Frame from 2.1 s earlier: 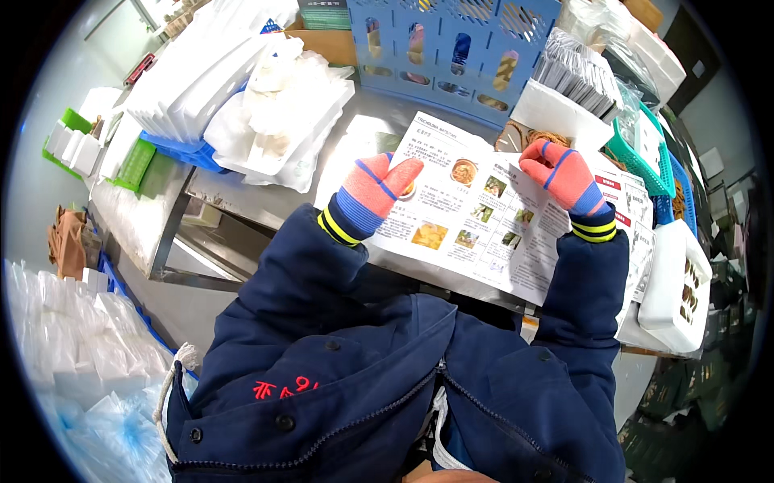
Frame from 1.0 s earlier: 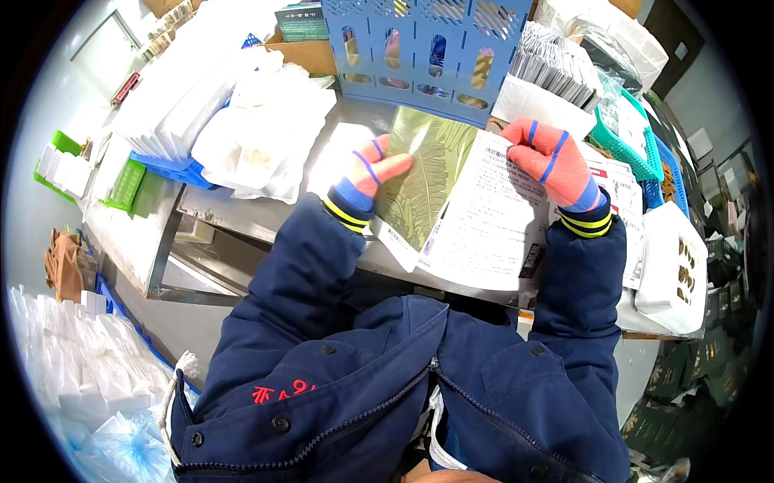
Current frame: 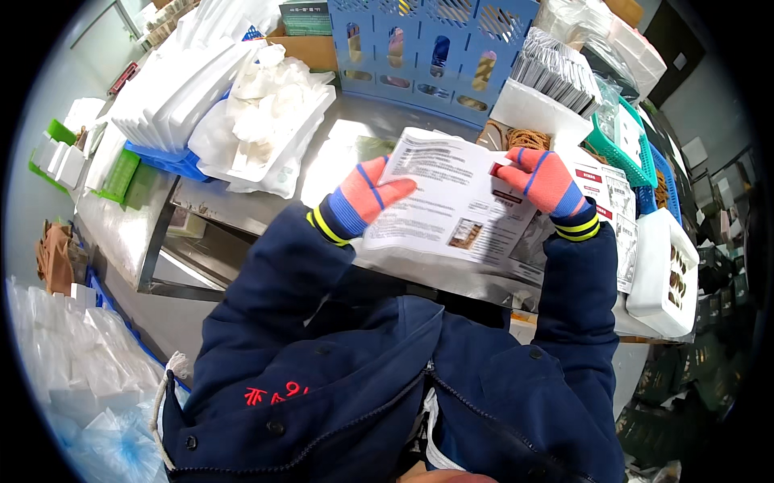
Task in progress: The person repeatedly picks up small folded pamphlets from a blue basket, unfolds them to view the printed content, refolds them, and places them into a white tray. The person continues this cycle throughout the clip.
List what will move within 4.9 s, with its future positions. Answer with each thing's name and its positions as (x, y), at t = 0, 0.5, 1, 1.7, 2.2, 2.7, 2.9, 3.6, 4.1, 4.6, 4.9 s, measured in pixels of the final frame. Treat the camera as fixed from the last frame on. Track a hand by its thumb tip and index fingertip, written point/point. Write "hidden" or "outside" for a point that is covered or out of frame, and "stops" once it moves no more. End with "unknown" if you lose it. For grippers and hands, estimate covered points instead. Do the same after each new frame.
folding pamphlet with green leaf panel: (457, 203) (480, 203) (456, 224) (467, 221) (467, 223) (448, 234) (449, 225) (502, 198) (630, 101) (608, 82) (605, 80)
left hand: (410, 183)/(420, 162) (460, 199)/(465, 141) (429, 163)/(440, 150) (442, 208)/(459, 192) (442, 223)/(448, 205) (437, 177)/(442, 178) (423, 144)/(429, 150) (449, 171)/(454, 179) (424, 140)/(440, 157) (436, 152)/(451, 172) (435, 153)/(450, 171)
right hand: (495, 170)/(502, 161) (489, 150)/(479, 158) (486, 179)/(480, 167) (471, 139)/(487, 137) (508, 153)/(518, 127) (489, 192)/(482, 182) (467, 208)/(459, 191) (516, 224)/(498, 198) (617, 110)/(620, 108) (592, 104)/(595, 102) (590, 105)/(591, 103)

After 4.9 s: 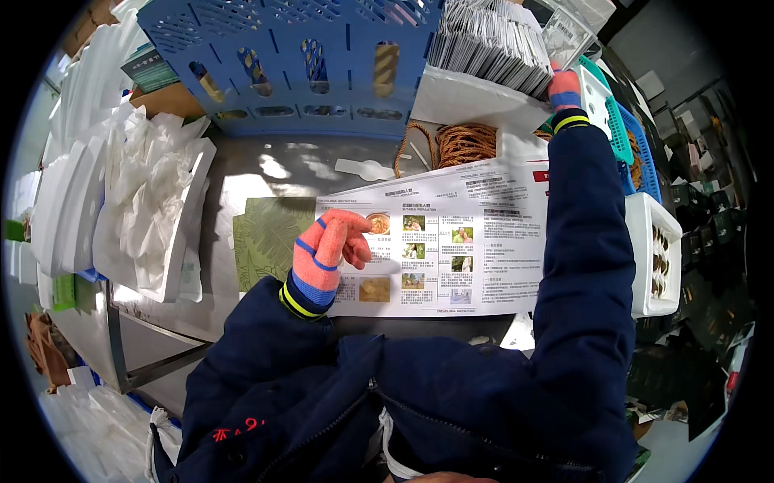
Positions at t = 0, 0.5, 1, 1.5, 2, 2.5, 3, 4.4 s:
folding pamphlet with green leaf panel: (565, 40) (575, 40) (574, 54) (568, 52) hidden hidden hidden hidden
folding pamphlet with green leaf panel: (444, 255) (444, 255) (444, 255) (444, 255) (444, 255) (444, 255) (425, 245) (409, 279)
left hand: (337, 217)/(365, 226) (342, 216)/(368, 225) (345, 216)/(371, 227) (347, 219)/(373, 229) (350, 212)/(374, 223) (255, 204)/(263, 183) (267, 280)/(236, 246) (347, 299)/(347, 278)
right hand: (547, 72)/(548, 69) (562, 46)/(564, 60) (564, 63)/(565, 71) (574, 52)/(572, 33) (562, 57)/(560, 48) (376, 199)/(375, 164) (333, 216)/(319, 183) (334, 260)/(322, 218)

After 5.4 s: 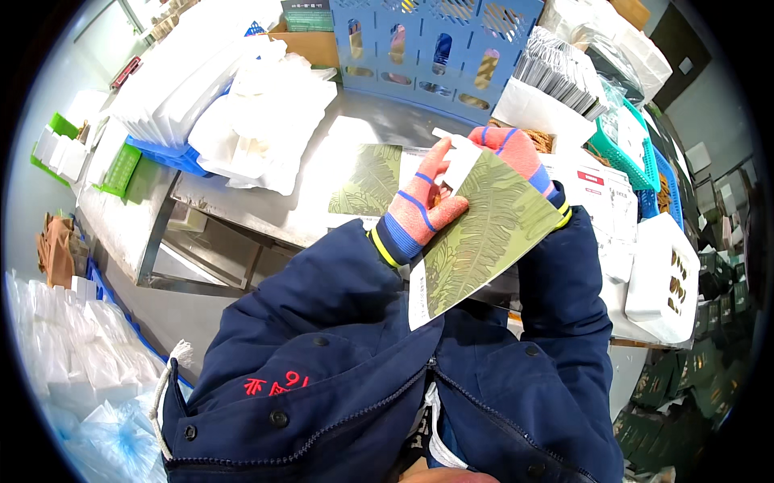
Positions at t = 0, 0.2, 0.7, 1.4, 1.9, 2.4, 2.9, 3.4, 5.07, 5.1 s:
folding pamphlet with green leaf panel: (484, 229) (455, 235) (434, 261) (476, 202) (458, 230) (442, 239) (462, 209) (492, 205) (455, 267) (456, 267)
left hand: (456, 197)/(455, 155) (426, 204)/(436, 166) (390, 300)/(435, 212) (423, 180)/(434, 159) (415, 190)/(433, 168) (434, 178)/(471, 180) (416, 200)/(432, 178) (467, 235)/(484, 182) (452, 237)/(460, 236) (457, 229)/(459, 233)
right hand: (469, 148)/(467, 151) (462, 156)/(462, 158) (444, 199)/(440, 166) (515, 137)/(489, 136) (500, 183)/(496, 178) (472, 148)/(476, 148) (491, 166)/(496, 154) (497, 145)/(489, 154) (467, 206)/(466, 200) (468, 207)/(467, 200)

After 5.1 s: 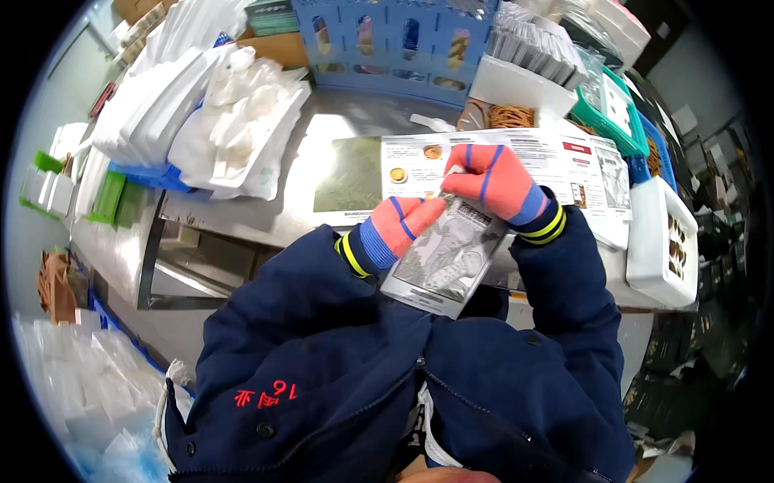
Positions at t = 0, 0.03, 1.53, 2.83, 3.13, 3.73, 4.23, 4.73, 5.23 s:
folding pamphlet with green leaf panel: (445, 251) (446, 251) (501, 175) (597, 60) (592, 58) (591, 58) (587, 63) (593, 57) (591, 56)
left hand: (437, 222)/(445, 219) (440, 213)/(443, 217) (468, 206)/(489, 190) (469, 186)/(483, 188) stops
right hand: (447, 188)/(445, 182) (447, 189)/(447, 182) (524, 182)/(500, 158) (572, 75)/(578, 82) (597, 65)/(605, 60) (593, 50)/(590, 51) (592, 74)/(591, 73) (595, 60)/(593, 69) (596, 60)/(595, 66)

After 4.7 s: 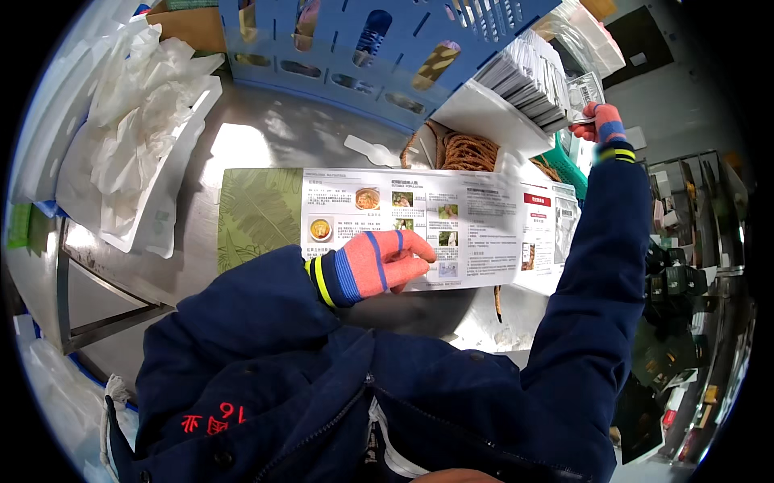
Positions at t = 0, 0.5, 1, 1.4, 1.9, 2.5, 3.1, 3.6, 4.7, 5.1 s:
folding pamphlet with green leaf panel: (432, 229) (432, 229) (432, 229) (432, 229) (432, 229) (432, 229) (420, 224) (428, 223) (430, 243) (430, 205)
left hand: (423, 265)/(431, 261) (419, 266)/(431, 261) (420, 267)/(432, 261) (420, 265)/(430, 260) (421, 265)/(432, 261) (424, 257)/(433, 260) (229, 220)/(214, 187) (231, 221)/(207, 175) (430, 264)/(431, 212) (341, 207)/(351, 187)
right hand: (586, 103)/(579, 110) (588, 104)/(582, 108) (585, 103)/(576, 103) (575, 92)/(572, 93) (585, 92)/(591, 78) (451, 157)/(449, 135) (374, 178)/(370, 158) (399, 169)/(395, 147) (479, 205)/(481, 189) (466, 170)/(469, 156)

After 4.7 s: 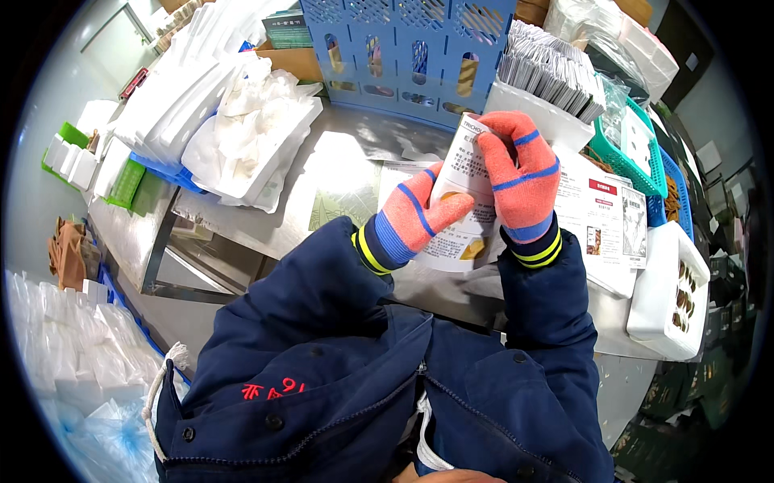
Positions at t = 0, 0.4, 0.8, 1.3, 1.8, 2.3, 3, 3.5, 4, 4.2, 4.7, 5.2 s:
folding pamphlet with green leaf panel: (474, 199) (478, 180) (489, 176) (467, 188) (476, 229) (471, 235) (464, 205) (447, 226) (450, 258) (440, 263) (456, 262) (446, 248)
left hand: (464, 198)/(468, 167) (398, 158)/(410, 154) (476, 230)/(470, 160) (414, 157)/(407, 123) (475, 207)/(489, 194) (453, 208)/(458, 205) (400, 205)/(417, 183) (422, 204)/(421, 161) (426, 201)/(459, 188) (448, 247)/(472, 222) (462, 238)/(469, 232) (436, 207)/(452, 210)
right hand: (485, 139)/(482, 127) (498, 142)/(502, 134) (488, 131)/(492, 136) (496, 145)/(495, 143) (472, 143)/(473, 143) (470, 155)/(475, 161) (492, 163)/(496, 164) (479, 170)/(468, 163) (450, 180)/(450, 169) (438, 174)/(440, 147) (428, 184)/(447, 174) (466, 182)/(462, 177)

